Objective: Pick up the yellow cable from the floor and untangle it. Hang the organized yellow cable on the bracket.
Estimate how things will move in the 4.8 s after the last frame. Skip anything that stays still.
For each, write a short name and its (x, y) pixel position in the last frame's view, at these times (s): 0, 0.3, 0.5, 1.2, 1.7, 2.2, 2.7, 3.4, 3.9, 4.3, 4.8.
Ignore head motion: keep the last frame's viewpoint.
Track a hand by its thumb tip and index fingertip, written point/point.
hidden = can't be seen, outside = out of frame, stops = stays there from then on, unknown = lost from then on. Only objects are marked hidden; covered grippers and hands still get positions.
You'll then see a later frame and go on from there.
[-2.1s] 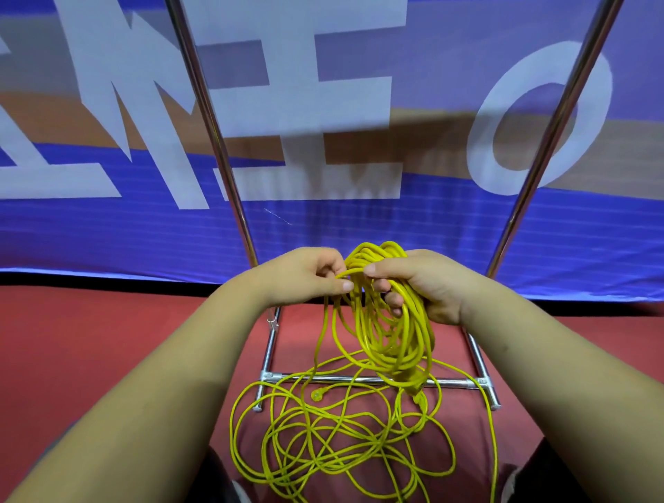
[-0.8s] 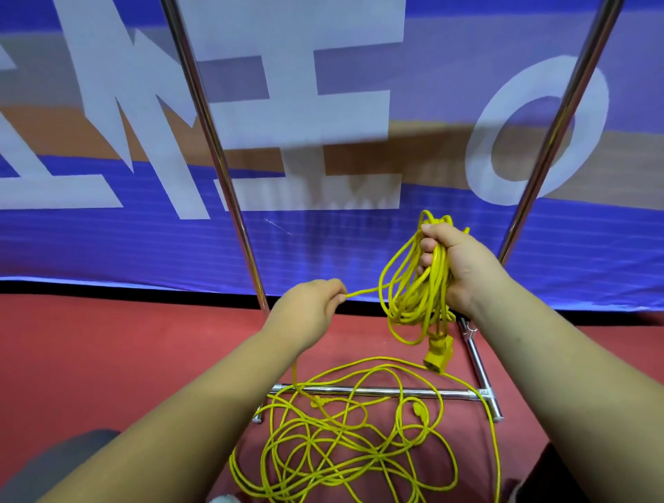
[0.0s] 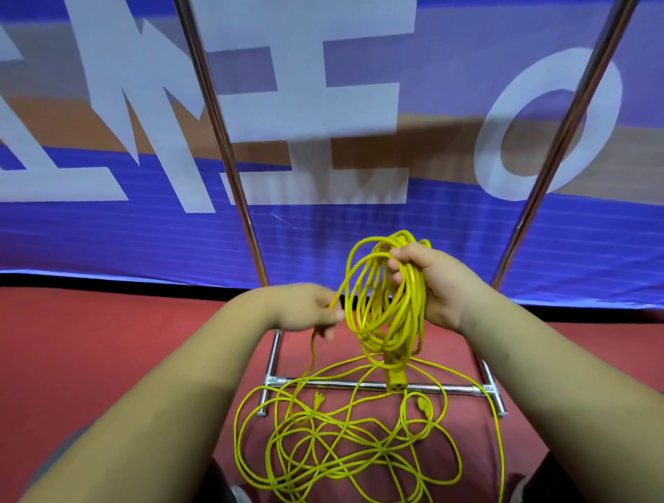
yellow extension cable: (392, 299) (403, 309) (394, 330) (395, 303) (407, 276) (408, 287) (401, 282) (377, 308) (372, 324) (371, 330) (359, 317)
left hand: (341, 314)/(330, 326) (314, 279)/(326, 282) (331, 267)/(349, 256) (277, 285)/(275, 291) (333, 312)/(333, 322) (360, 348)/(367, 346) (352, 281)/(341, 314) (368, 265)/(370, 261) (328, 258)/(340, 249) (336, 313)/(371, 259) (329, 281)/(333, 267)
right hand: (389, 254)/(388, 257) (387, 257)/(383, 274) (366, 277)/(365, 300) (398, 254)/(394, 263) (404, 228)/(405, 235) (409, 234)/(406, 233) (414, 221)/(394, 234) (379, 227)/(339, 261) (356, 254)/(343, 289) (348, 308)/(347, 308) (350, 283)/(360, 277)

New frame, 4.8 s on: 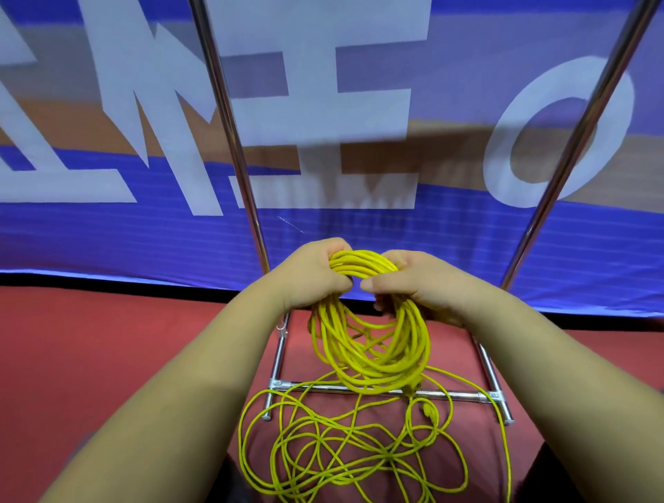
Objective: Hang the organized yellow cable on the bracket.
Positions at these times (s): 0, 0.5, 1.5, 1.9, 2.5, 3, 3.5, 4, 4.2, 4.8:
yellow extension cable: (371, 324) (330, 265) outside outside outside outside outside outside outside outside
left hand: (341, 286)/(345, 272) (314, 229)/(302, 210) outside outside outside outside outside outside outside outside
right hand: (363, 290)/(373, 283) (360, 246)/(357, 235) outside outside outside outside outside outside outside outside

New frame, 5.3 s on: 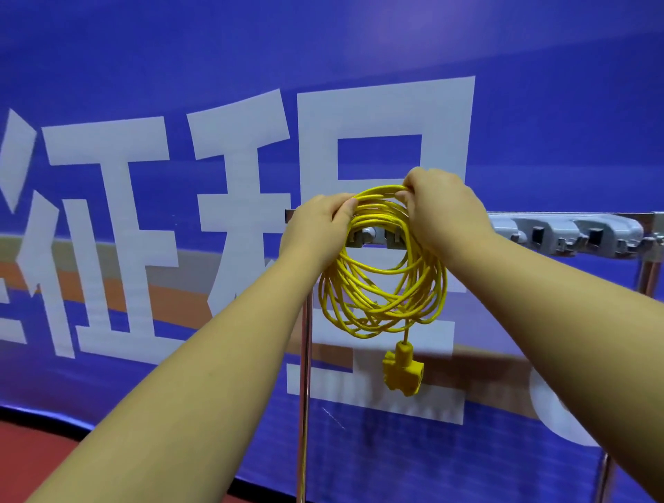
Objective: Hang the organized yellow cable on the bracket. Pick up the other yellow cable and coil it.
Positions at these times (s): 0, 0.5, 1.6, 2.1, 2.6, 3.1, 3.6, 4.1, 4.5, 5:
yellow extension cable: (382, 270) (380, 272) (379, 269) (379, 271) (378, 272) (376, 270) (376, 268) (375, 306) stops
left hand: (349, 197)/(353, 194) (352, 194)/(358, 213) (358, 194)/(354, 217) (345, 196)/(344, 210) (347, 204)/(358, 195) (349, 215)/(351, 193) (316, 309)/(312, 281) outside outside outside
right hand: (401, 186)/(410, 191) (402, 213)/(418, 230) (412, 192)/(405, 193) (396, 201)/(398, 204) (408, 207)/(394, 197) (407, 230)/(398, 197) (424, 309)/(425, 275) outside outside outside

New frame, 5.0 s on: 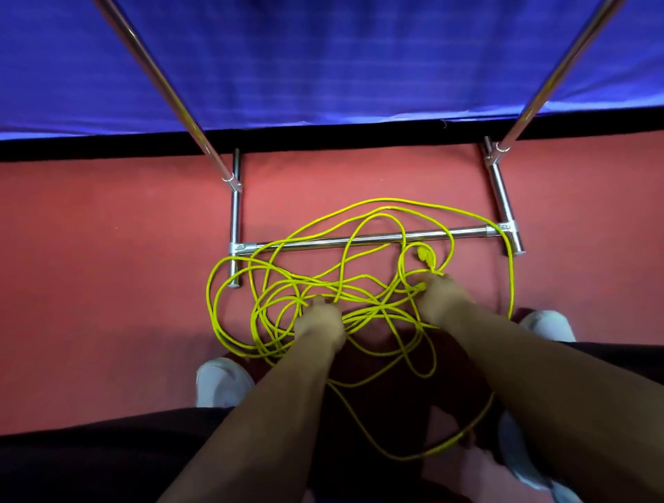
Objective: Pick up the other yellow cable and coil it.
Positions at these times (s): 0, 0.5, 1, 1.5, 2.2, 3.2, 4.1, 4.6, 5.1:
yellow extension cable: (363, 306) (362, 313) (367, 342) outside outside (341, 468) outside (346, 428) (354, 438)
left hand: (334, 327)/(335, 314) (330, 327)/(330, 314) (378, 240)/(371, 210) outside/(229, 19) outside (288, 13)/(238, 6) (419, 182)/(473, 136) (238, 3)/(256, 17) outside/(217, 46)
right hand: (419, 299)/(415, 286) (422, 329)/(419, 316) (383, 227)/(389, 233) (345, 36)/(337, 19) outside outside outside outside outside

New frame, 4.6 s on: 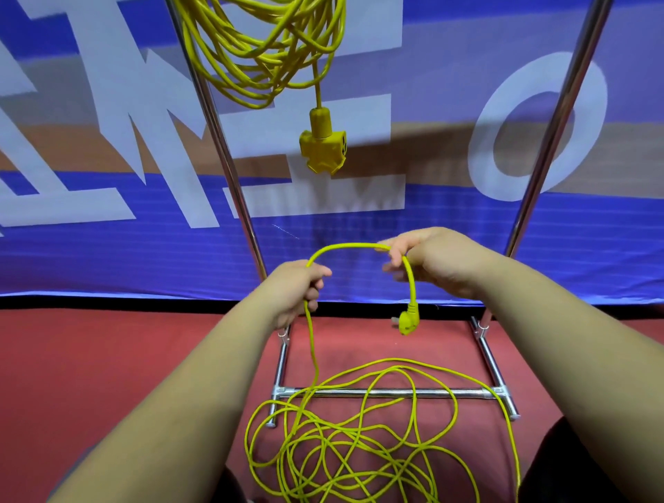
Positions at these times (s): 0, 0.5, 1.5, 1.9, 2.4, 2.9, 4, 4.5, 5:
yellow extension cable: (358, 430) (360, 431) (358, 429) (356, 427) (353, 423) (354, 422) (362, 416) stops
left hand: (324, 272)/(329, 275) (324, 269)/(315, 286) (371, 308)/(355, 281) (351, 297)/(335, 310) (337, 268)/(338, 277) (335, 292)/(326, 288) (270, 288)/(272, 290) (305, 275)/(295, 297) (357, 324)/(366, 317)
right hand: (406, 265)/(392, 266) (405, 211)/(395, 225) (377, 286)/(367, 294) (365, 263)/(371, 287) (364, 265)/(375, 286) (367, 255)/(374, 274) (426, 190)/(428, 206) (458, 187)/(452, 200) (393, 231)/(392, 241)

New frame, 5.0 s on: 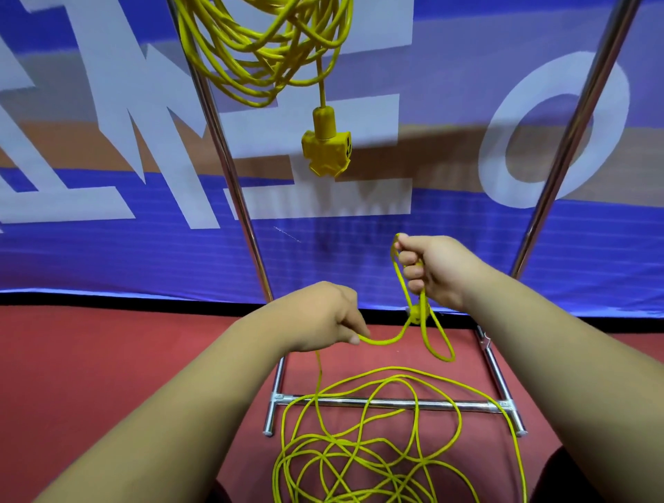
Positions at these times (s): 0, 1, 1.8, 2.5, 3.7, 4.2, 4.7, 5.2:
yellow extension cable: (365, 438) (358, 431) (362, 427) (371, 427) (366, 416) (365, 424) (365, 427) (359, 430)
left hand: (358, 336)/(368, 329) (351, 273)/(340, 291) (345, 287)/(329, 293) (354, 300)/(330, 310) (283, 215)/(280, 239) (288, 288)/(293, 290) (267, 314)/(264, 304) (338, 309)/(349, 303)
right hand: (398, 238)/(397, 249) (351, 270)/(369, 289) (359, 281)/(370, 299) (375, 291)/(388, 310) (436, 212)/(439, 228) (426, 213)/(419, 230) (455, 215)/(438, 225) (373, 278)/(369, 285)

